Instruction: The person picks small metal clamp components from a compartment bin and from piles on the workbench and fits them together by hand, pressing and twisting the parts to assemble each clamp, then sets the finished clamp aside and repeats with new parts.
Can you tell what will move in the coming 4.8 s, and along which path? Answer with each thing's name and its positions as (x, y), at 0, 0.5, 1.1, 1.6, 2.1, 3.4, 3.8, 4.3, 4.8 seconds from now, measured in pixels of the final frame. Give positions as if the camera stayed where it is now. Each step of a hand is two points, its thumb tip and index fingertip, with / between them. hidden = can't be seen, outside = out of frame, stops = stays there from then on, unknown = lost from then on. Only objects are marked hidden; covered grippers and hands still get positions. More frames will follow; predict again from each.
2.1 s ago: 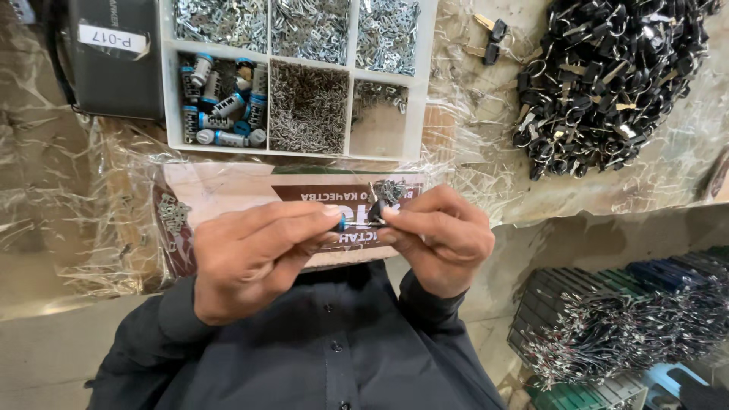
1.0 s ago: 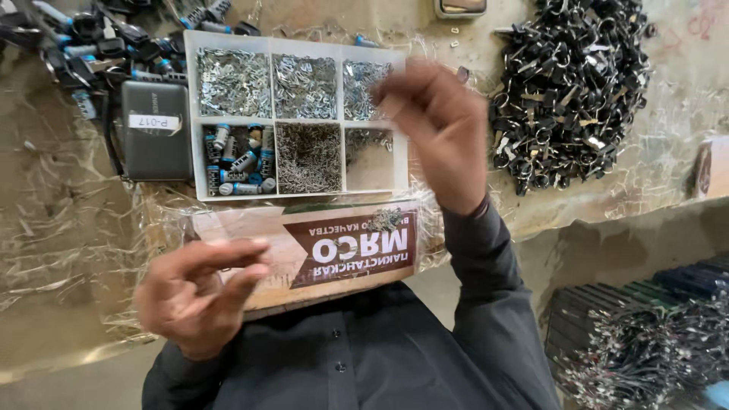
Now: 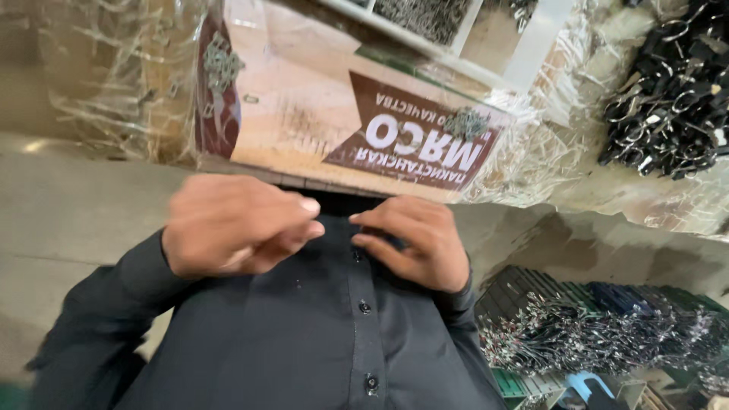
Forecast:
left hand: (313, 224)/(304, 209) (290, 185)/(296, 171) (259, 231)/(291, 210) (295, 139)/(327, 112) (299, 149)/(318, 122) unknown
right hand: (357, 241)/(359, 218) (362, 222)/(371, 202) (380, 211)/(395, 191) (399, 195)/(412, 182) (422, 180)/(432, 169) unknown

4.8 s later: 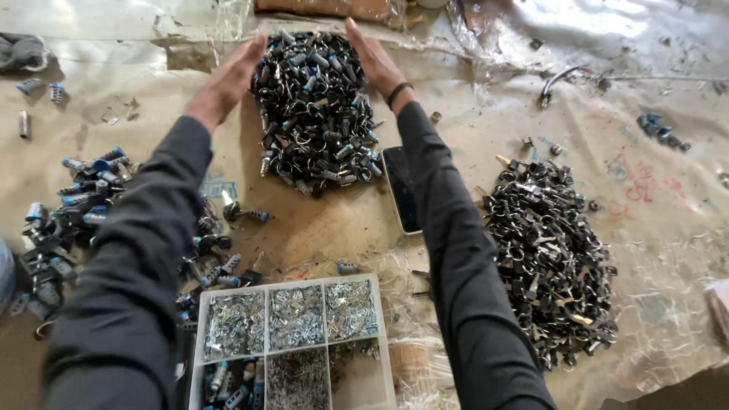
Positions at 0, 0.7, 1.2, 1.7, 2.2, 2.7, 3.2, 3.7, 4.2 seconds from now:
heap of lock cylinders with keys: (316, 109) (312, 104) (295, 181) stops
left hand: (293, 24)/(283, 12) (370, 188)/(366, 92) (342, 403)/(337, 362) outside (212, 293)/(226, 278) (191, 257)/(194, 219) (136, 290)/(135, 261) (110, 294)/(113, 276) (148, 325)/(141, 300)

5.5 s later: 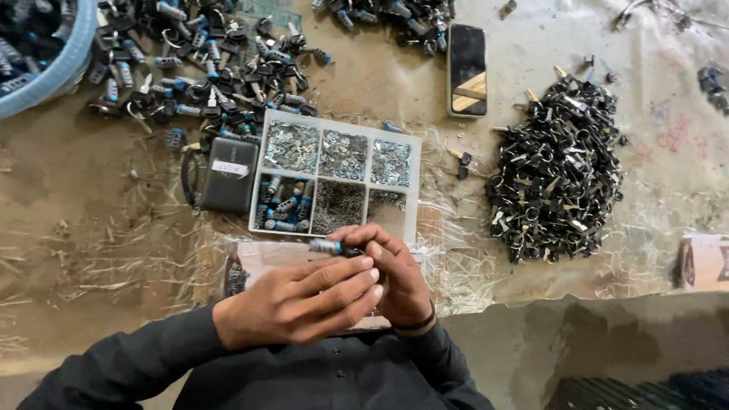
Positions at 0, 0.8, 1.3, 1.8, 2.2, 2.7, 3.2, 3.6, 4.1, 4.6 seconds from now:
blue-ringed metal lock cylinder: (327, 246) (343, 277) (337, 284) (268, 272) (325, 303) (326, 304) (333, 313) (330, 316) (335, 315) (341, 314)
black-headed keys on a ring: (354, 251) (370, 277) (357, 280) (442, 257) (371, 288) (378, 292) (376, 299) (378, 304) (358, 304) (369, 304)
left hand: (358, 303)/(377, 287) (338, 285)/(345, 264) (328, 294)/(338, 273) (282, 284)/(286, 267) (326, 311)/(321, 294) (329, 311)/(324, 292) (331, 318)/(327, 302) (330, 326)/(325, 310) (334, 326)/(328, 309) (324, 321)/(327, 305)
right hand: (375, 244)/(351, 238) (364, 286)/(376, 267) (360, 288)/(359, 269) (448, 273)/(448, 264) (376, 302)/(385, 289) (380, 300)/(392, 291) (378, 312)/(390, 297) (380, 316)/(391, 304) (358, 318)/(370, 306) (389, 309)/(398, 305)

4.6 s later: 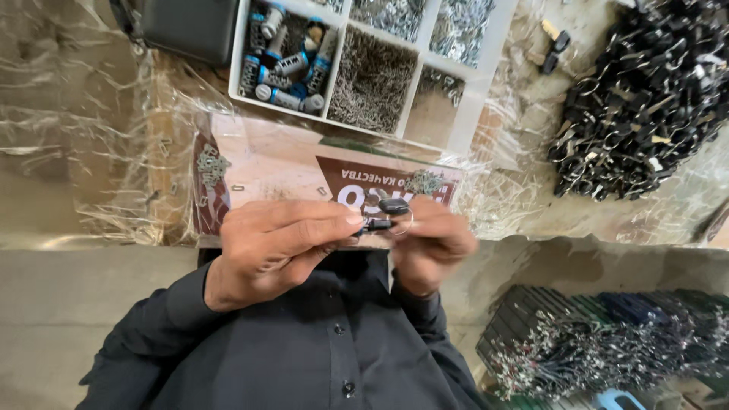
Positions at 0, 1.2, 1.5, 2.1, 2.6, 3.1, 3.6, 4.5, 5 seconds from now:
blue-ringed metal lock cylinder: (354, 229) (297, 232) (329, 234) (339, 234) (342, 239) (301, 220) (296, 217) (338, 231) (336, 228)
black-headed keys on a ring: (385, 216) (370, 236) (372, 227) (386, 216) stops
left hand: (330, 233)/(338, 215) (284, 234)/(285, 222) (323, 238)/(326, 220) (336, 246)/(337, 214) (328, 245)/(336, 216) (302, 232)/(288, 196) (299, 227)/(290, 194) (318, 239)/(326, 222) (314, 245)/(325, 223)
right hand: (408, 226)/(422, 223) (372, 242)/(383, 233) (372, 229)/(380, 220) (365, 263)/(379, 251) (345, 249)/(352, 242) (342, 236)/(348, 223) (300, 257)/(325, 216) (353, 267)/(363, 261) (347, 251)/(354, 249)

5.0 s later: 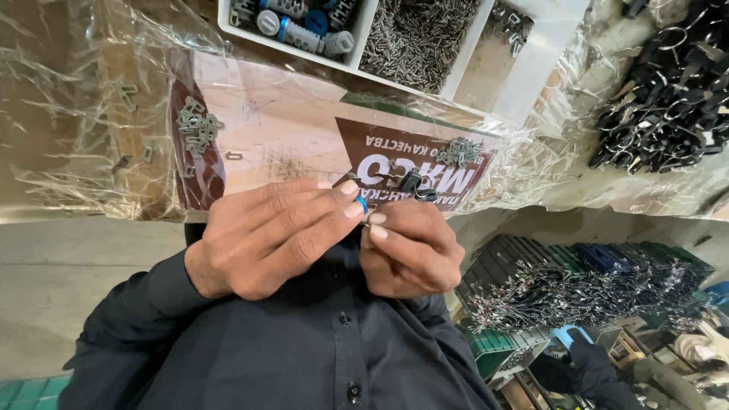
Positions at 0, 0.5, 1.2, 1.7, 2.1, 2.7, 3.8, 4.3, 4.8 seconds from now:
blue-ringed metal lock cylinder: (359, 205) (366, 205) (339, 205) (349, 218) (358, 219) hidden hidden hidden hidden
black-headed keys on a ring: (415, 187) (415, 187) (410, 191) (402, 223) (378, 216) hidden hidden hidden hidden
left hand: (330, 223)/(347, 201) (347, 231)/(362, 205) (322, 207)/(338, 191) (341, 225)/(350, 203) (336, 226)/(352, 210) (303, 227)/(262, 177) (210, 149)/(206, 132) outside unknown
right hand: (364, 226)/(377, 228) (362, 219)/(399, 224) (395, 199)/(419, 187) (390, 230)/(403, 210) (373, 228)/(380, 202) (586, 105)/(620, 36) (506, 179)/(493, 144) (473, 183)/(460, 148) (421, 174)/(420, 140)

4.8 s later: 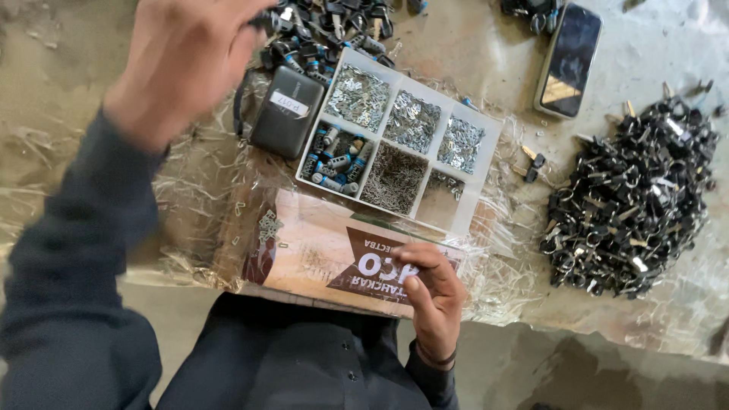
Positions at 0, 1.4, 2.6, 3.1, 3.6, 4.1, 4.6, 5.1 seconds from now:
blue-ringed metal lock cylinder: hidden (366, 267) (360, 269) (368, 281) (371, 283) (324, 264) (336, 272) (352, 278)
black-headed keys on a ring: (269, 20) (383, 265) (386, 259) (392, 275) (388, 279) (383, 290) (372, 255) (372, 255)
left hand: (252, 53)/(268, 34) (346, 270)/(365, 256) (358, 281)/(360, 253) (358, 292)/(375, 260) (351, 284)/(367, 268) (324, 271)/(326, 249) (339, 284)/(339, 254) (339, 287)/(345, 254)
right hand: (405, 277)/(404, 256) (397, 283)/(402, 270) (381, 280)/(397, 252) (397, 286)/(404, 269) (385, 290)/(397, 274) (396, 293)/(403, 281) (373, 266)/(388, 254) (351, 296)/(347, 281)

